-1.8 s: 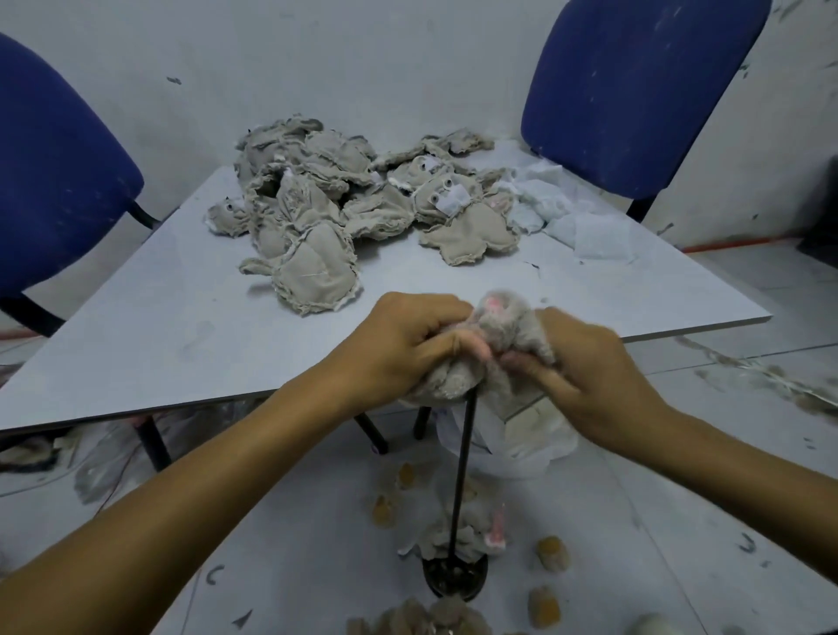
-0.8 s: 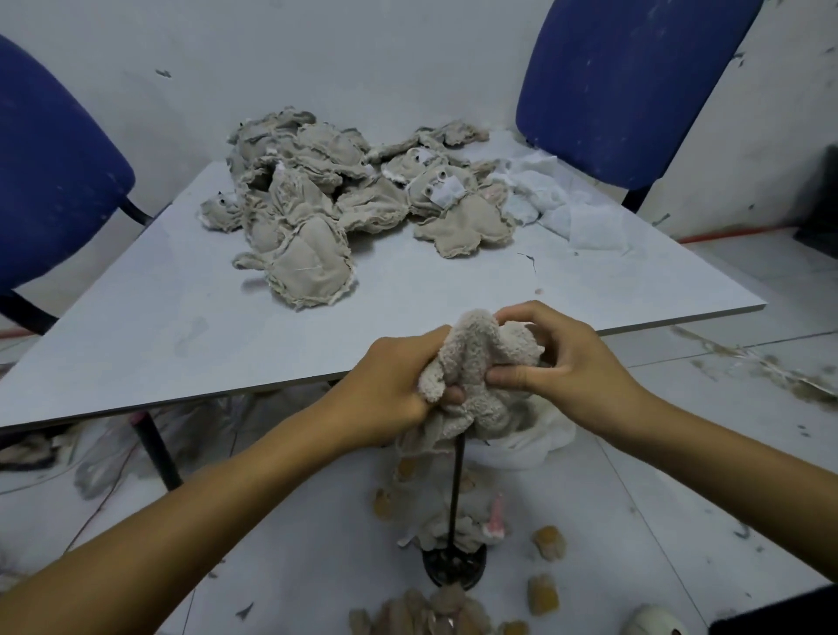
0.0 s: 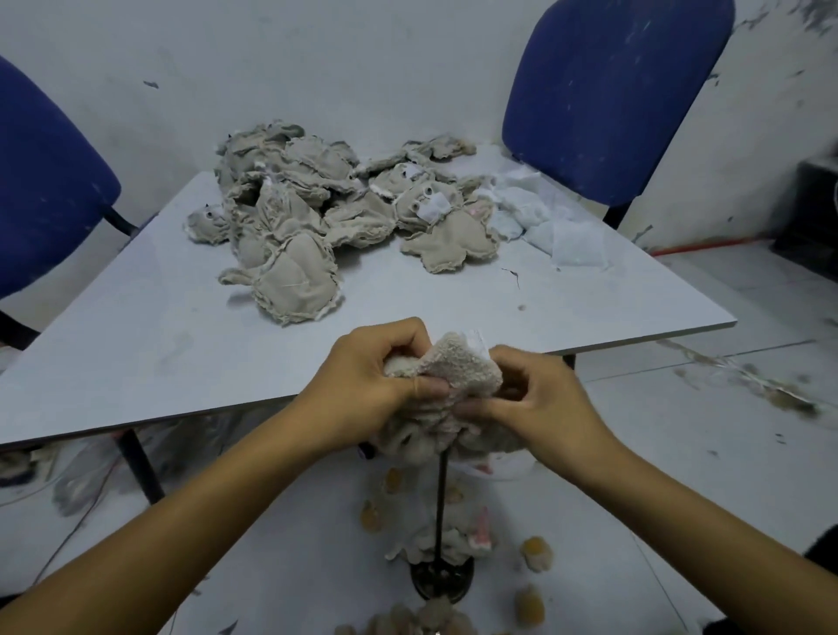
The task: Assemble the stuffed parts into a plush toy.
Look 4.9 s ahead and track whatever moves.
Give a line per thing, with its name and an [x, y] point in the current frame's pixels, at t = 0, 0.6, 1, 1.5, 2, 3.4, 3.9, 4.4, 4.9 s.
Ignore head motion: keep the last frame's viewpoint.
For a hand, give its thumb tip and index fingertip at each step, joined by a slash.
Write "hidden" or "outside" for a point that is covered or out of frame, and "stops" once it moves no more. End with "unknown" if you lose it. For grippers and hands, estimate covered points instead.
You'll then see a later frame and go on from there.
grey plush toy with pink hat: [445, 393] [448, 391] [427, 362] [442, 375] [441, 386] [457, 301] [445, 312] [428, 326] [415, 344]
small white filling pouch: [566, 241] [566, 241] [566, 241] [566, 241] [566, 241] [528, 263] [528, 271] [480, 281] [443, 297]
left hand: [448, 387]/[426, 372] [450, 394]/[429, 380] [425, 373]/[432, 324] [454, 374]/[423, 358] [440, 401]/[417, 390] [475, 274]/[469, 281] [428, 305]/[451, 302] [433, 317]/[427, 311] [423, 306]/[434, 297]
right hand: [454, 409]/[460, 377] [456, 418]/[459, 392] [452, 359]/[463, 336] [455, 378]/[470, 351] [451, 393]/[467, 386] [526, 270]/[520, 243] [517, 274]/[529, 262] [457, 292]/[471, 270] [443, 313]/[442, 291]

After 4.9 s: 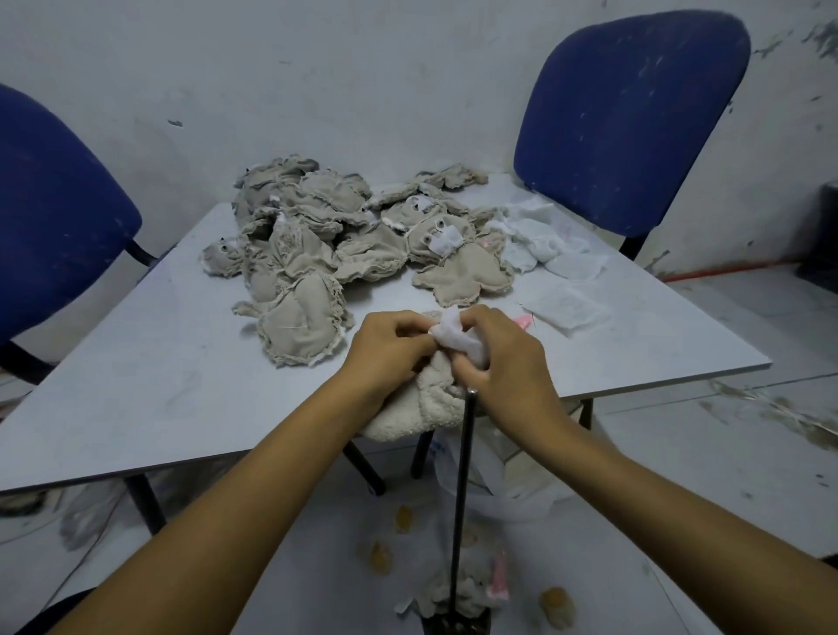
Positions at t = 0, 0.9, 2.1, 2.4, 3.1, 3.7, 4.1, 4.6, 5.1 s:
grey plush toy with pink hat: [427, 386] [422, 394] [424, 385] [422, 383] [432, 375] [434, 374] [434, 366] [432, 344] [437, 341]
small white filling pouch: [456, 335] [447, 356] [432, 353] [432, 353] hidden hidden hidden hidden hidden
left hand: [435, 345]/[446, 336] [430, 333]/[434, 326] [421, 332]/[428, 326] [415, 332]/[423, 326] [449, 334]/[439, 318] [429, 337]/[438, 315] [431, 336]/[441, 311] [422, 325]/[422, 291] [451, 326]/[455, 271]
right hand: [455, 353]/[454, 331] [437, 358]/[432, 339] [440, 353]/[427, 330] [446, 363]/[430, 339] [466, 349]/[458, 325] [445, 350]/[426, 322] [446, 335]/[433, 320] [433, 340]/[425, 298] [462, 329]/[460, 279]

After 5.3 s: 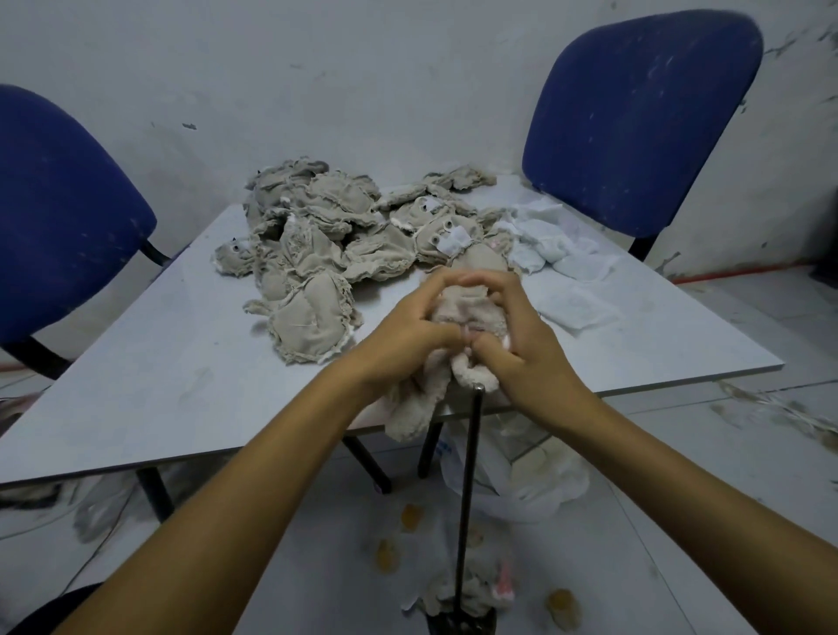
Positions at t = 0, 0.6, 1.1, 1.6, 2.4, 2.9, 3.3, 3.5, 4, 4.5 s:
grey plush toy with pink hat: [450, 343] [450, 332] [450, 338] [469, 351] [467, 375] [474, 390] [472, 422] [484, 423] [470, 418] [468, 413]
left hand: [462, 342]/[486, 286] [433, 296]/[456, 268] [452, 317]/[463, 238] [464, 331]/[437, 320] [453, 354]/[440, 349] [451, 347]/[444, 344] [470, 375]/[461, 367] [465, 379]/[461, 371] [462, 379]/[457, 374] [450, 352]/[446, 354]
right hand: [469, 332]/[459, 279] [468, 332]/[456, 256] [481, 319]/[468, 245] [491, 316]/[477, 250] [490, 344]/[443, 258] [487, 355]/[434, 275] [492, 388]/[448, 297] [491, 391]/[449, 307] [479, 415]/[449, 337] [468, 367]/[444, 312]

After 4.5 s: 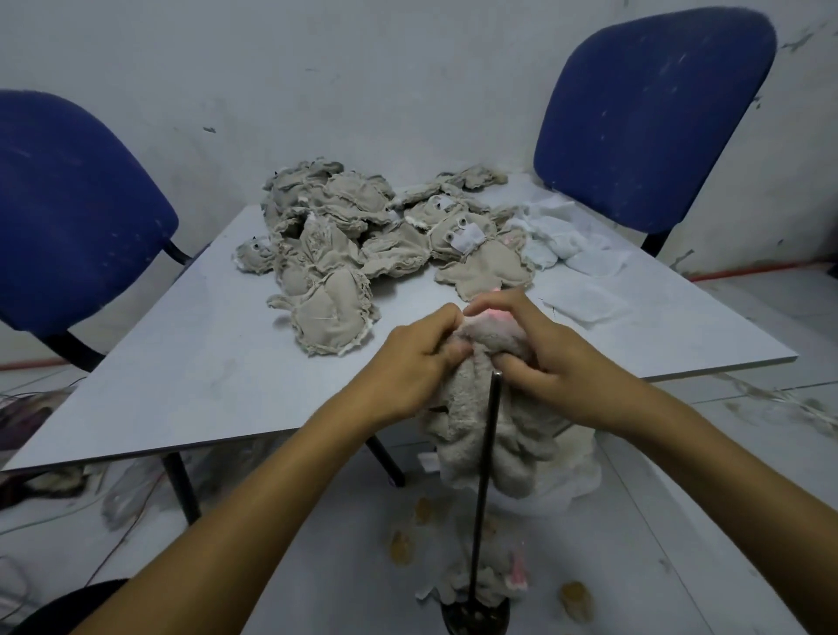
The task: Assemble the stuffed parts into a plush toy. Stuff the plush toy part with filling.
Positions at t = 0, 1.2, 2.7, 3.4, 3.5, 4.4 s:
grey plush toy with pink hat: [484, 403] [475, 413] hidden [460, 489] stops
bunch of white filling pouches: [558, 237] [558, 237] [552, 244] [505, 283] [489, 288] [490, 276]
inside-out grey plush skin: [486, 267] [486, 267] [486, 267] [437, 263] [420, 273] [424, 243]
left hand: [468, 343]/[464, 345] [484, 393]/[481, 362] [569, 227]/[556, 243] [446, 300]/[452, 253] [403, 308]/[408, 263] [391, 232]/[394, 224]
right hand: [486, 357]/[464, 303] [495, 397]/[481, 353] [568, 248]/[560, 245] [539, 296]/[522, 266] [531, 297]/[515, 275] [502, 299]/[485, 297]

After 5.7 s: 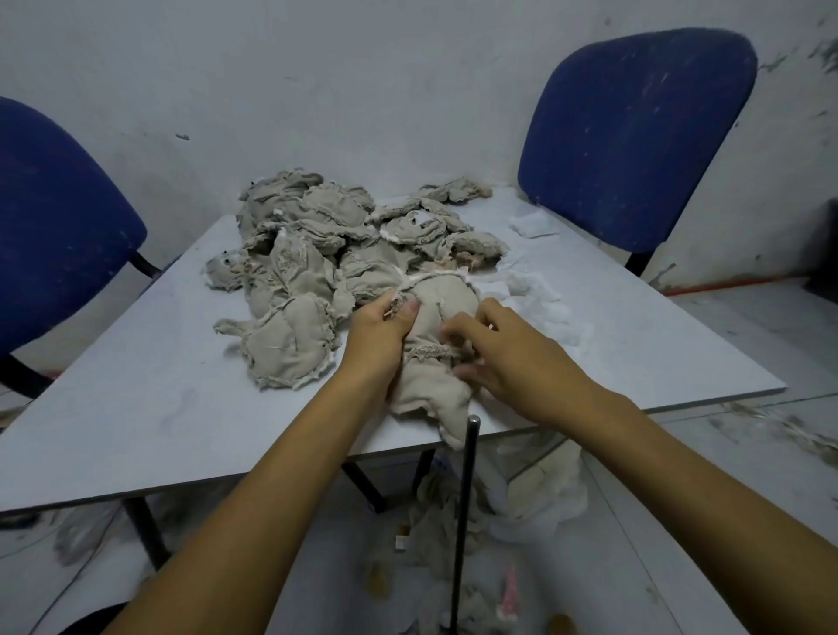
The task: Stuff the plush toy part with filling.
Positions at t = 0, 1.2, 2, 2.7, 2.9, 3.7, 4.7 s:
inside-out grey plush skin: [432, 347] [454, 369] [474, 392] [472, 464] [474, 465] [443, 361] [483, 439]
left hand: [415, 298]/[422, 291] [431, 362]/[419, 372] [468, 410]/[433, 414] [450, 509]/[437, 497] [453, 518]/[437, 494] [440, 348]/[432, 343] [459, 487]/[455, 490]
right hand: [453, 370]/[443, 337] [463, 371]/[461, 384] [488, 428]/[489, 402] [474, 496]/[477, 478] [480, 503]/[479, 475] [440, 332]/[470, 350] [477, 489]/[471, 477]

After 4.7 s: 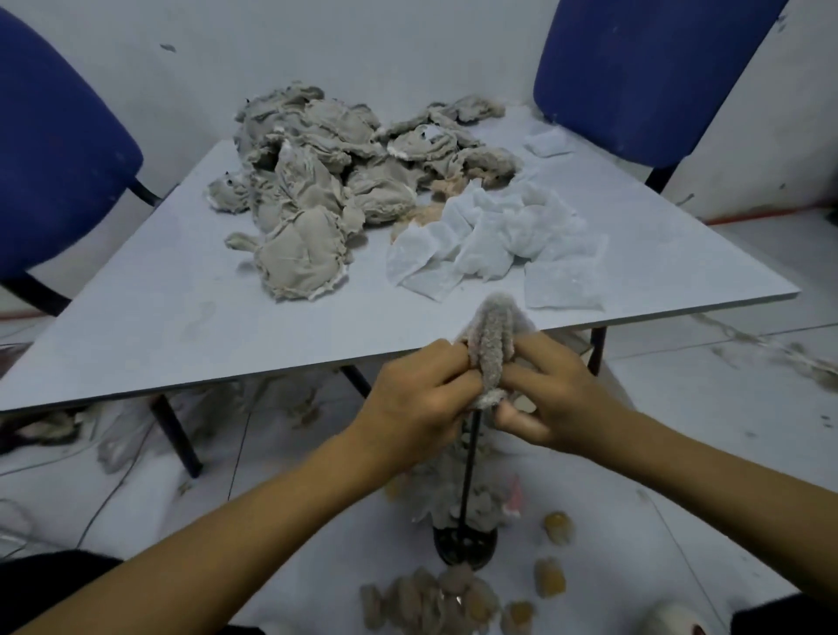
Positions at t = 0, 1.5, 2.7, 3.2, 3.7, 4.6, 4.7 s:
inside-out grey plush skin: [494, 348] [466, 257] [438, 256] [436, 255] [440, 252] stops
left hand: [473, 382]/[469, 385] [482, 227]/[450, 257] [464, 280]/[436, 293] [445, 280]/[422, 273] [439, 263]/[430, 277] [435, 271]/[430, 285] [433, 266]/[432, 283]
right hand: [490, 382]/[484, 375] [461, 235]/[478, 249] [461, 267]/[478, 282] [446, 295]/[456, 293] [446, 275]/[468, 287] [444, 282]/[464, 293] [445, 273]/[468, 289]

